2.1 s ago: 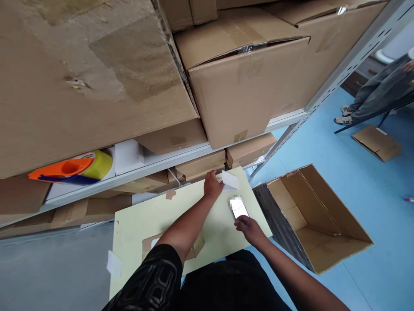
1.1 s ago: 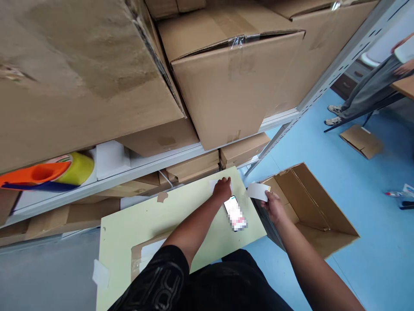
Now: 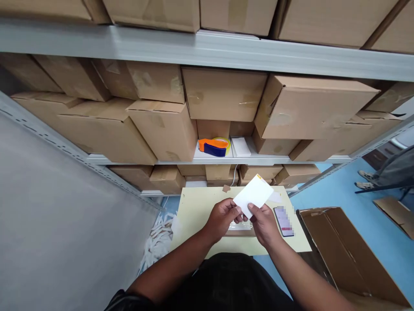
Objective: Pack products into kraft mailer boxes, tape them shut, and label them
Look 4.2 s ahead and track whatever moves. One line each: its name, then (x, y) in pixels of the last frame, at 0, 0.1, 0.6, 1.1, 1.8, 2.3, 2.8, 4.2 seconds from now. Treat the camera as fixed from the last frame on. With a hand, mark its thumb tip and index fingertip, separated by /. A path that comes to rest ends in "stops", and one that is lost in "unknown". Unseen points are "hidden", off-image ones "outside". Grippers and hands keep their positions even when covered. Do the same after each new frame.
white shipping label: (253, 195) (252, 198) (259, 203) (266, 205) (246, 224) (227, 220) (233, 225) (241, 219)
label backing paper: hidden hidden hidden hidden (231, 215) (170, 253) hidden hidden
left hand: (242, 208)/(240, 212) (234, 208)/(235, 211) (239, 213)/(238, 216) (252, 214)/(252, 216) (238, 228)/(238, 231) (159, 265)/(157, 271) (140, 250)/(136, 254) (231, 217)/(230, 216)
right hand: (249, 204)/(246, 208) (247, 205)/(245, 207) (254, 212)/(252, 215) (264, 211)/(259, 215) (253, 217)/(253, 223) (242, 211)/(242, 216) (244, 218)/(243, 222) (253, 229)/(251, 228)

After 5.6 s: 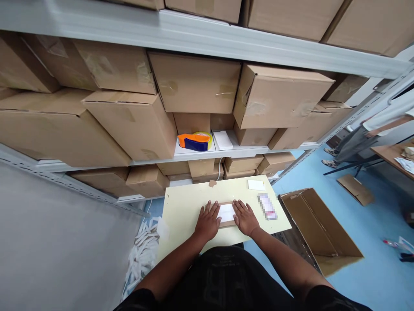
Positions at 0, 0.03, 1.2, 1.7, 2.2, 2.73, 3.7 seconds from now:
white shipping label: (226, 213) (226, 213) (241, 196) (289, 189) (347, 207) (344, 231) hidden
small taped kraft mailer box: (226, 214) (226, 214) (239, 199) (287, 191) (344, 210) (344, 232) hidden
left hand: (219, 218)/(220, 205) (219, 218)/(220, 205) (229, 200)/(226, 195) (277, 180)/(275, 179) (342, 192)/(335, 193) (338, 197)/(331, 202) (227, 263)/(228, 261)
right hand: (235, 215)/(232, 203) (235, 215)/(232, 203) (264, 199)/(258, 193) (322, 206)/(311, 198) (379, 230)/(360, 225) (368, 236)/(354, 238) (263, 219)/(258, 219)

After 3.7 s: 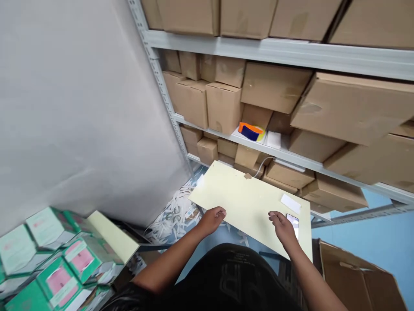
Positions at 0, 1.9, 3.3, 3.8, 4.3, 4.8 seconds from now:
green and white product box: hidden (38, 241) (218, 192) (249, 182) (248, 185) (248, 187)
left hand: (226, 213)/(227, 215) (43, 259)/(39, 251) (214, 201)/(215, 190) (245, 182)/(246, 175) (243, 181)/(249, 177) (243, 187)/(249, 180)
right hand: (272, 214)/(268, 214) (45, 241)/(60, 241) (220, 191)/(220, 184) (246, 190)/(252, 182) (251, 195)/(249, 185) (245, 196)/(253, 184)

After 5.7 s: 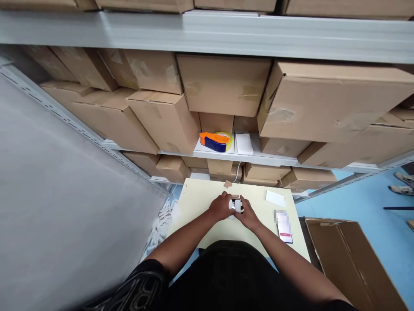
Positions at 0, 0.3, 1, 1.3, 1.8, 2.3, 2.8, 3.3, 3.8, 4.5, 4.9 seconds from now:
green and white product box: (235, 206) (234, 207) (233, 209) (239, 208) (237, 210) (236, 201) (245, 207) (253, 203) stops
pink tumbler: hidden hidden (231, 209) (233, 206) (236, 202) (229, 212) (230, 230) (213, 245) (224, 240) (259, 233) (259, 229)
left hand: (234, 210)/(233, 199) (228, 206)/(229, 196) (229, 211)/(229, 208) (233, 213)/(232, 203) (239, 208)/(234, 197) (221, 208)/(222, 191) (224, 226)/(223, 206) (210, 238)/(215, 218) (221, 244)/(222, 205) (264, 235)/(253, 209) (271, 233)/(260, 215)
right hand: (236, 212)/(240, 195) (232, 212)/(237, 196) (238, 210)/(237, 199) (234, 217)/(237, 199) (236, 218)/(238, 200) (239, 214)/(240, 191) (257, 210)/(262, 195) (249, 226)/(252, 215) (216, 251)/(224, 231) (253, 250)/(257, 227) (259, 245)/(262, 223)

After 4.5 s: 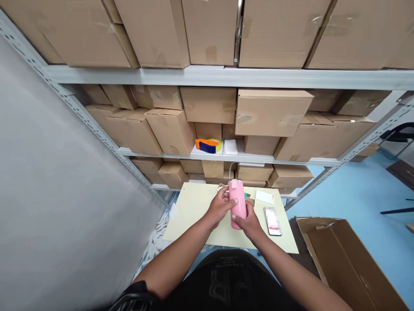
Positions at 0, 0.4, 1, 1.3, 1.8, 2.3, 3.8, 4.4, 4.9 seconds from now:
green and white product box: (248, 198) (248, 198) (248, 198) (248, 198) (248, 198) (248, 198) (238, 193) (227, 200) (226, 205)
pink tumbler: (237, 204) (237, 201) (230, 202) (228, 200) (223, 197) (222, 205) (258, 182) (234, 186) (228, 195)
left hand: (238, 199)/(233, 187) (243, 198)/(238, 191) (233, 198)/(230, 187) (231, 195)/(229, 187) (219, 184)/(226, 188) unknown
right hand: (232, 216)/(238, 204) (237, 211)/(242, 200) (230, 216)/(236, 200) (227, 215)/(235, 199) (244, 195)/(242, 196) (223, 203)/(230, 187) (270, 179)/(272, 177) (236, 185)/(244, 178) (227, 199)/(228, 187)

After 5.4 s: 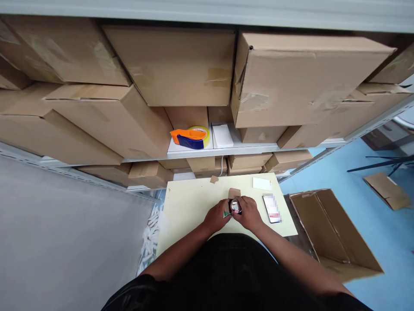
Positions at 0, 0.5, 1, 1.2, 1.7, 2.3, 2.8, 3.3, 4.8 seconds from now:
green and white product box: (232, 209) (234, 208) (237, 208) (237, 208) (237, 209) (237, 211) (237, 210) (238, 208) (203, 200)
left hand: (230, 217)/(231, 200) (232, 216)/(232, 201) (231, 219)/(235, 207) (230, 213)/(234, 206) (232, 211)/(233, 203) (232, 219)/(234, 209) (232, 217)/(235, 209) (233, 216)/(235, 208) (202, 210)/(196, 197)
right hand: (236, 212)/(235, 198) (235, 210)/(235, 200) (244, 216)/(242, 208) (239, 218)/(237, 211) (239, 216)/(240, 211) (243, 215)/(242, 213) (244, 214)/(245, 213) (244, 213)/(245, 212) (208, 209)/(205, 201)

